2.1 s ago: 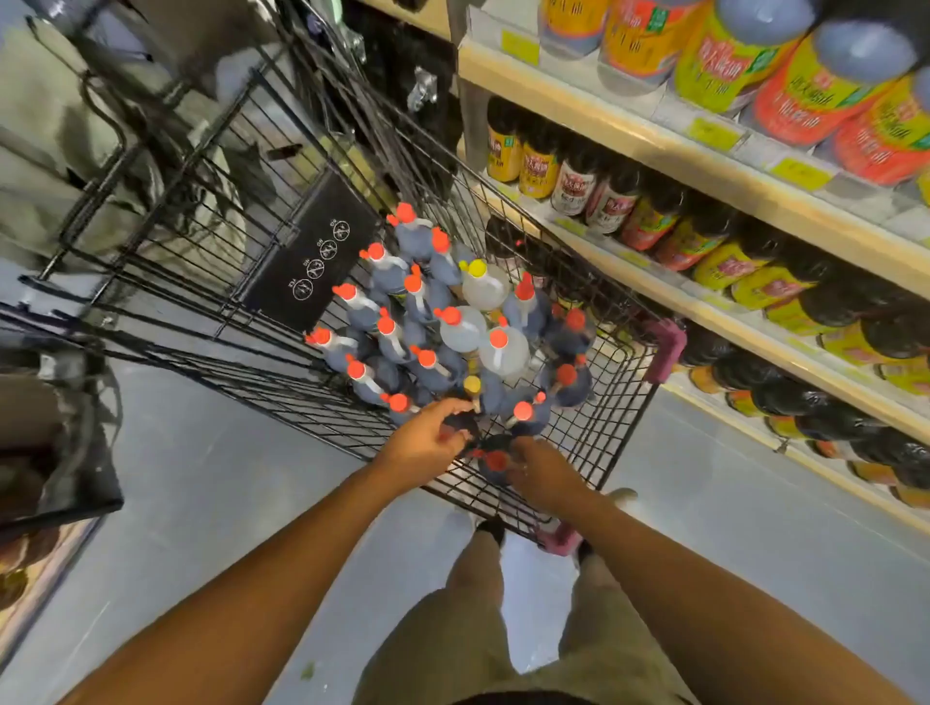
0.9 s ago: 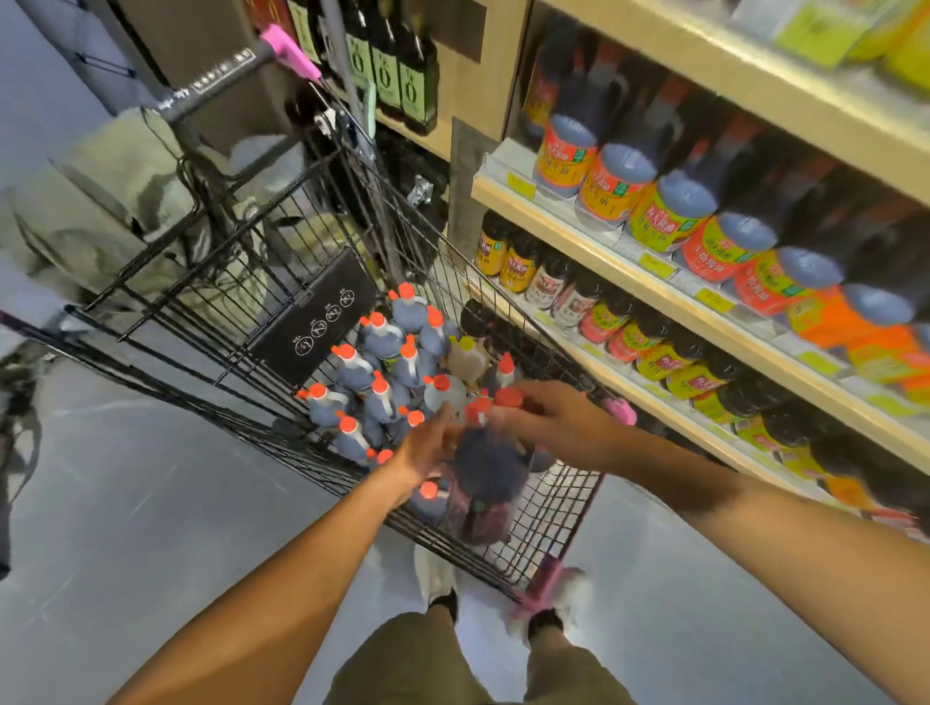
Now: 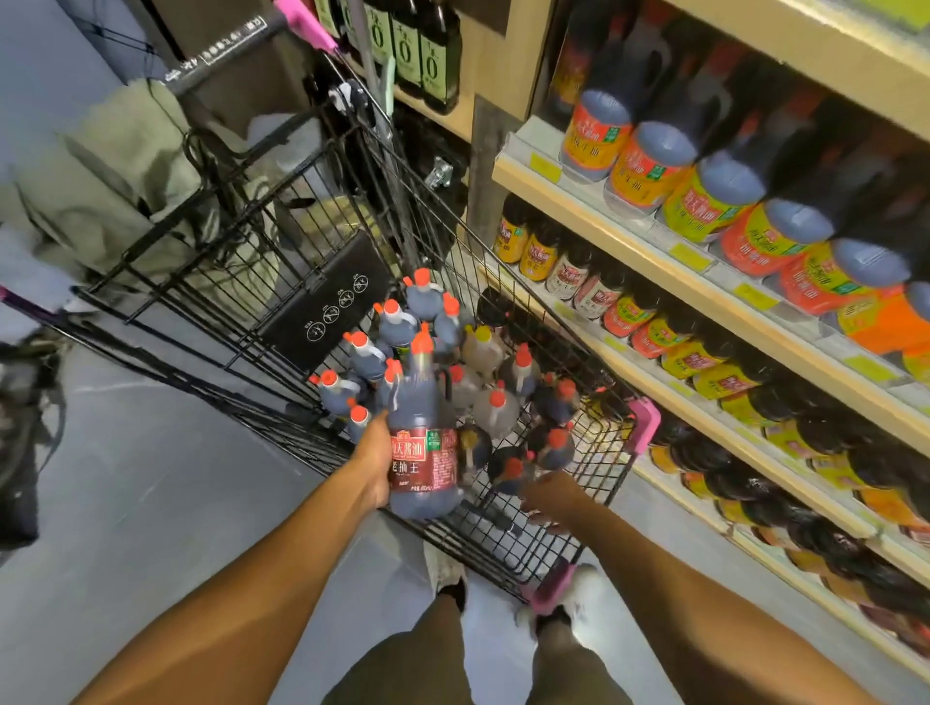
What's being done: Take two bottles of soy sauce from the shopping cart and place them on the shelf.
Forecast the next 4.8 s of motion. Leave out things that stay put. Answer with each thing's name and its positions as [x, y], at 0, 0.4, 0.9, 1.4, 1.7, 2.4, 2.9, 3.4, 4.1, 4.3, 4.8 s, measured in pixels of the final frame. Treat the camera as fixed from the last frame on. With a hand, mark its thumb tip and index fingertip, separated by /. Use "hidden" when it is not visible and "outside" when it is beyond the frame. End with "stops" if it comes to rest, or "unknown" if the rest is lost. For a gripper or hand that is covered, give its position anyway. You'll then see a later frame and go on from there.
soy sauce jug with maroon label: [423, 440] [412, 440] [420, 442] [419, 442] [418, 441] [425, 420] [457, 339] [564, 331] outside outside outside
soy sauce jug with maroon label: [510, 470] [512, 465] [499, 489] [499, 485] [493, 488] [526, 442] [610, 340] [757, 354] outside outside outside
left hand: [403, 397]/[427, 426] [388, 407]/[416, 433] [397, 405]/[424, 432] [395, 408]/[424, 432] [396, 413]/[420, 433] [385, 363]/[435, 392] [431, 277]/[479, 309] [570, 262]/[589, 293] outside outside outside
right hand: [517, 486]/[522, 496] [494, 474]/[505, 485] [506, 494]/[497, 471] [489, 511]/[512, 477] [475, 517]/[504, 471] [520, 489]/[531, 437] [624, 323]/[584, 325] [827, 323]/[740, 321] outside outside unknown

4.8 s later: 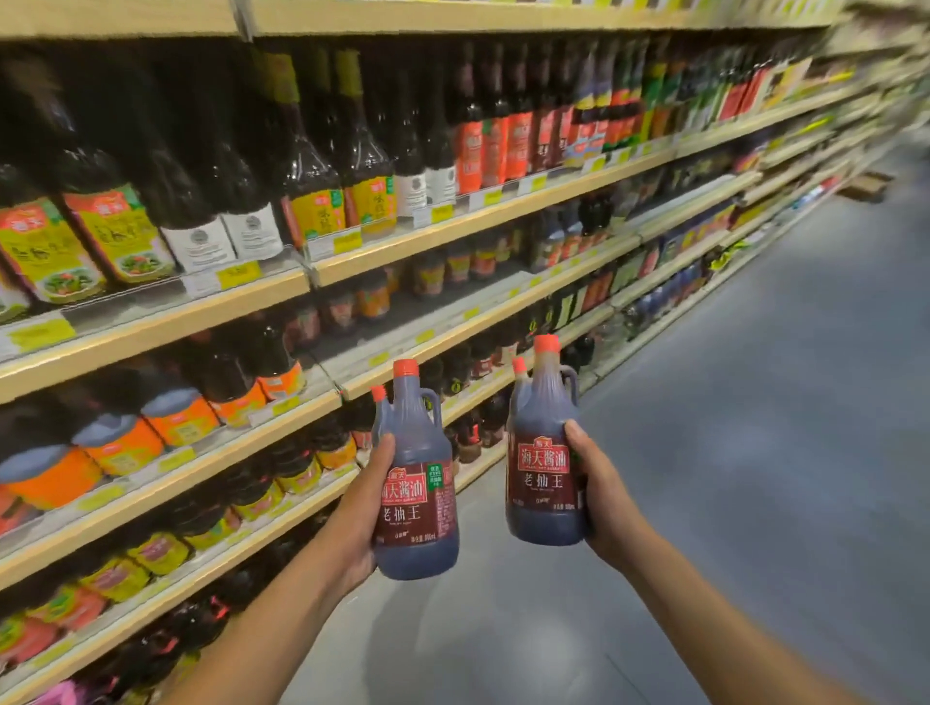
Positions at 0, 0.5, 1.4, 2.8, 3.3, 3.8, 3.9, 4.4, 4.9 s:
soy sauce jug with maroon label: [414, 487] [505, 422] [456, 353] [361, 439] [322, 465] [313, 462] [315, 457] [351, 425] [403, 381]
soy sauce jug with maroon label: [546, 455] [600, 419] [504, 327] [372, 341] [330, 340] [319, 344] stops
left hand: [394, 435]/[418, 449] [499, 361]/[517, 382] [450, 291]/[458, 320] [357, 392]/[360, 398] [315, 420]/[321, 425] [306, 415]/[311, 424] [309, 410]/[313, 418] [345, 376]/[349, 381] [399, 339]/[408, 344]
right hand: [553, 424]/[536, 430] [611, 380]/[596, 391] [492, 290]/[489, 314] [370, 330]/[361, 331] [323, 322]/[325, 331] [319, 339]/[323, 337] [315, 336]/[317, 333] [363, 329]/[363, 321] [431, 341]/[415, 349]

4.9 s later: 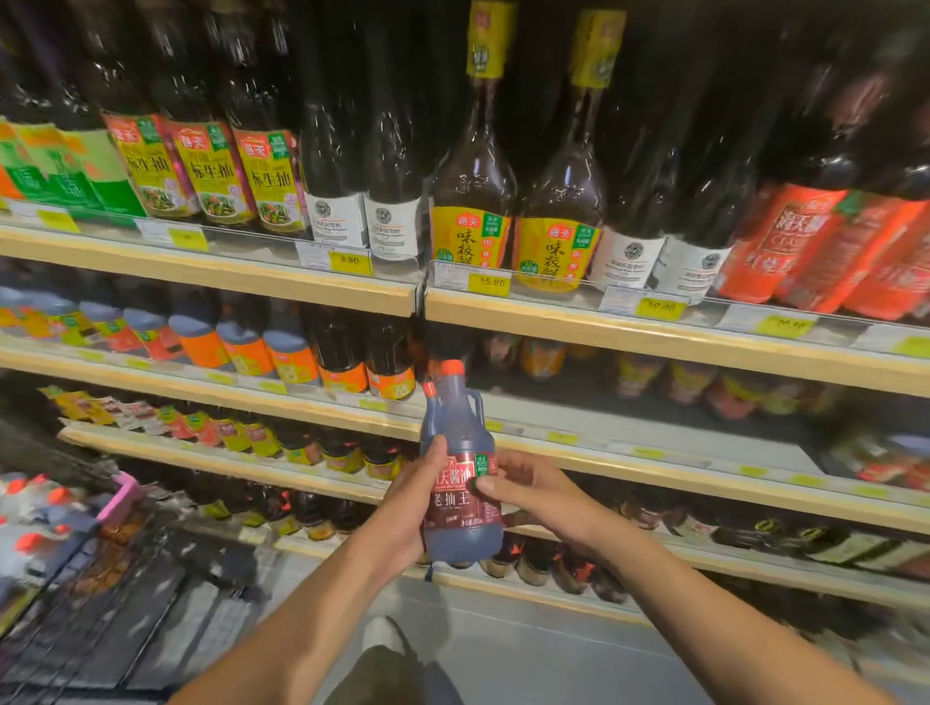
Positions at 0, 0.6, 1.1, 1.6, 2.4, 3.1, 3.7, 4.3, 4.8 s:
soy sauce jug with maroon label: [461, 477] [490, 452] [506, 387] [501, 389] [496, 388] [496, 388] [496, 388] hidden hidden
left hand: [446, 440]/[473, 449] [480, 428]/[490, 432] [480, 373]/[478, 361] [461, 399]/[475, 370] [468, 411]/[464, 375] [371, 493]/[351, 436] [20, 627]/outside outside outside
right hand: [470, 478]/[464, 465] [486, 443]/[486, 441] [500, 375]/[512, 381] [490, 406]/[501, 388] [515, 422]/[549, 377] [407, 514]/[425, 426] [65, 614]/[106, 512] outside outside

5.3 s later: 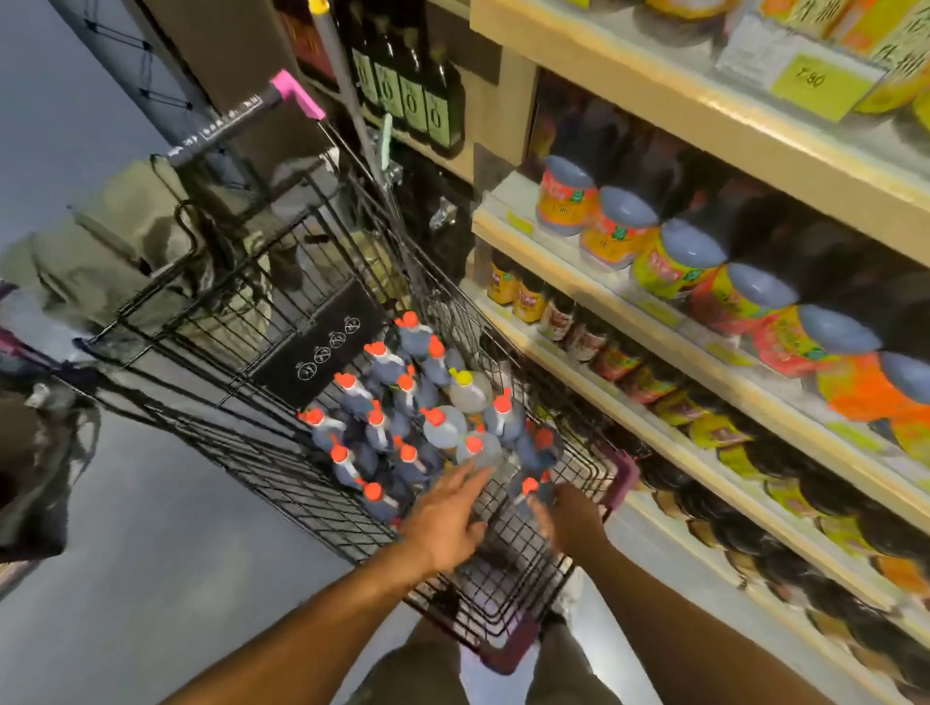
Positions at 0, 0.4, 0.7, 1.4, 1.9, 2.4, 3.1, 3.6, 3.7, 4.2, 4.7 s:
soy sauce jug with orange label: [533, 499] [527, 482] [527, 490] [511, 497] [494, 469] [456, 467] [434, 476] [429, 476] [428, 476] [429, 469] [421, 453]
soy sauce jug with orange label: [539, 448] [539, 448] [539, 448] [539, 448] [539, 448] [539, 448] [529, 470] [517, 482] [517, 482] [518, 478] [534, 454]
left hand: [484, 519]/[486, 460] [458, 511]/[467, 459] [457, 513]/[468, 463] [444, 494]/[457, 476] [463, 419]/[485, 444] [430, 430]/[462, 448] [412, 435]/[444, 447] [407, 431]/[436, 447] [408, 433]/[436, 449] [406, 428]/[436, 445] [386, 391]/[433, 415]
right hand: [533, 497]/[542, 507] [510, 480]/[535, 494] [521, 488]/[534, 494] [515, 487]/[517, 489] [518, 419]/[520, 430] [553, 428]/[552, 441] [551, 474]/[548, 475] [523, 517]/[544, 481] [514, 521]/[541, 480] [500, 500]/[531, 469] [512, 479]/[545, 445]

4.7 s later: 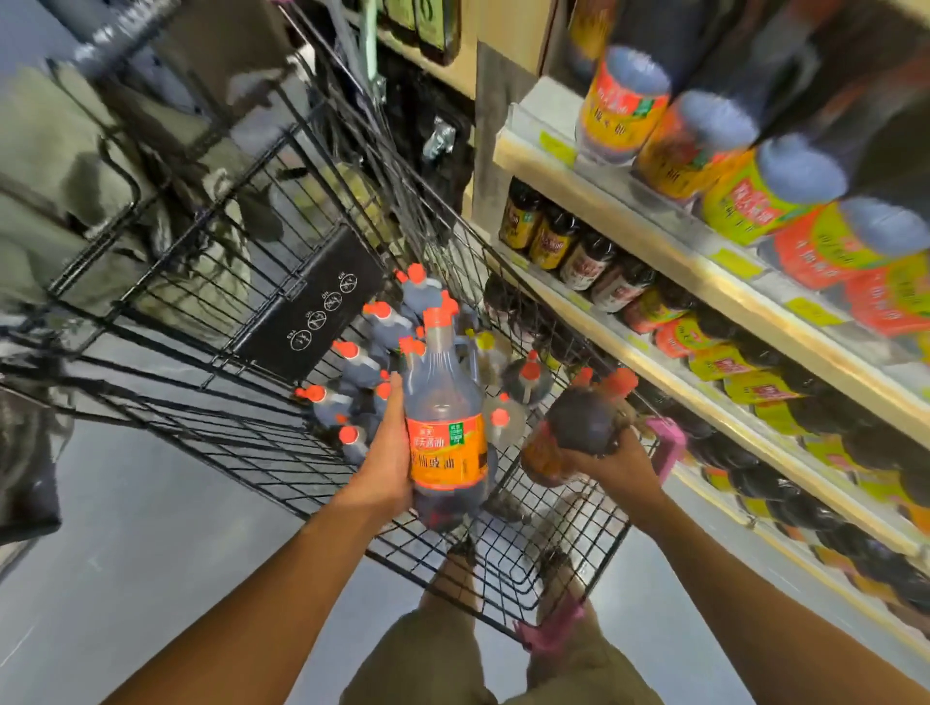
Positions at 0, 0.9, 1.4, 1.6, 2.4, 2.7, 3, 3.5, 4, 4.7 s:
soy sauce jug with orange label: [445, 432] [551, 449] [850, 580] [910, 639] outside hidden outside hidden hidden outside
soy sauce jug with orange label: [575, 429] [862, 463] outside outside hidden hidden hidden hidden hidden hidden
left hand: [405, 371]/[460, 393] [544, 408]/[585, 411] outside/[864, 521] outside unknown
right hand: [555, 461]/[585, 416] outside/[761, 380] outside outside unknown

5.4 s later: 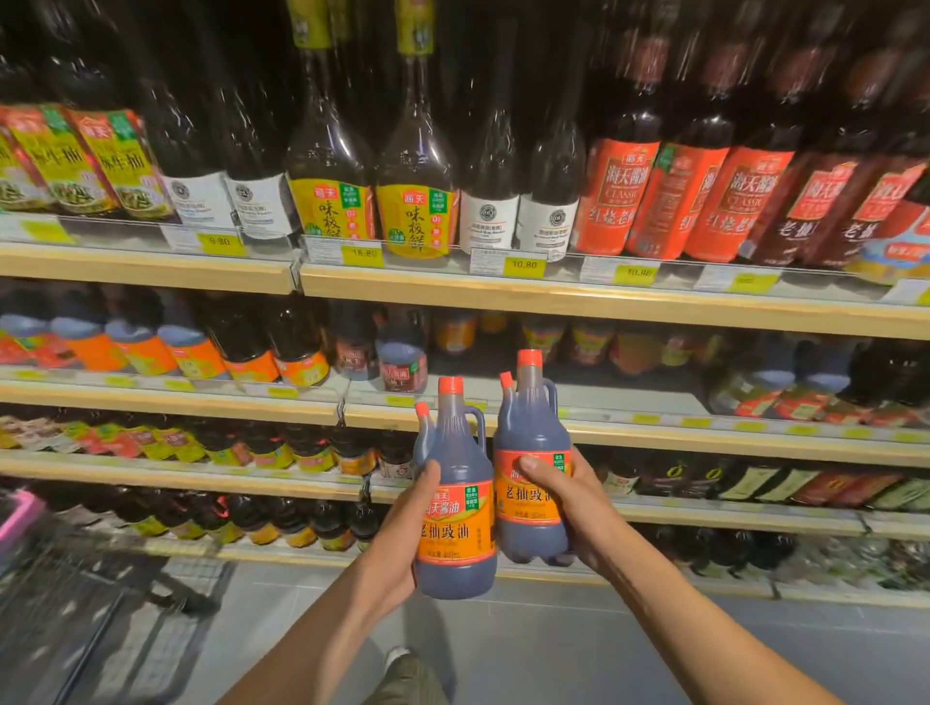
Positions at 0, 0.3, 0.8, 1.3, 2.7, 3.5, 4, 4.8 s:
soy sauce jug with orange label: [455, 504] [425, 497] [385, 471] [377, 469] [518, 492] [524, 388] [514, 359] [503, 367]
soy sauce jug with orange label: [532, 470] [509, 407] [467, 352] [454, 361] stops
left hand: [440, 466]/[465, 470] [412, 458]/[437, 469] [367, 439]/[393, 442] [360, 437]/[385, 447] [512, 454]/[526, 458] [510, 387]/[503, 391] [483, 385]/[482, 357] [476, 401]/[478, 368]
right hand: [517, 463]/[522, 439] [494, 403]/[502, 389] [460, 338]/[474, 350] [449, 359]/[463, 368] [535, 507]/[529, 488] [512, 392]/[516, 390] [506, 358]/[523, 365] [496, 386]/[505, 367]

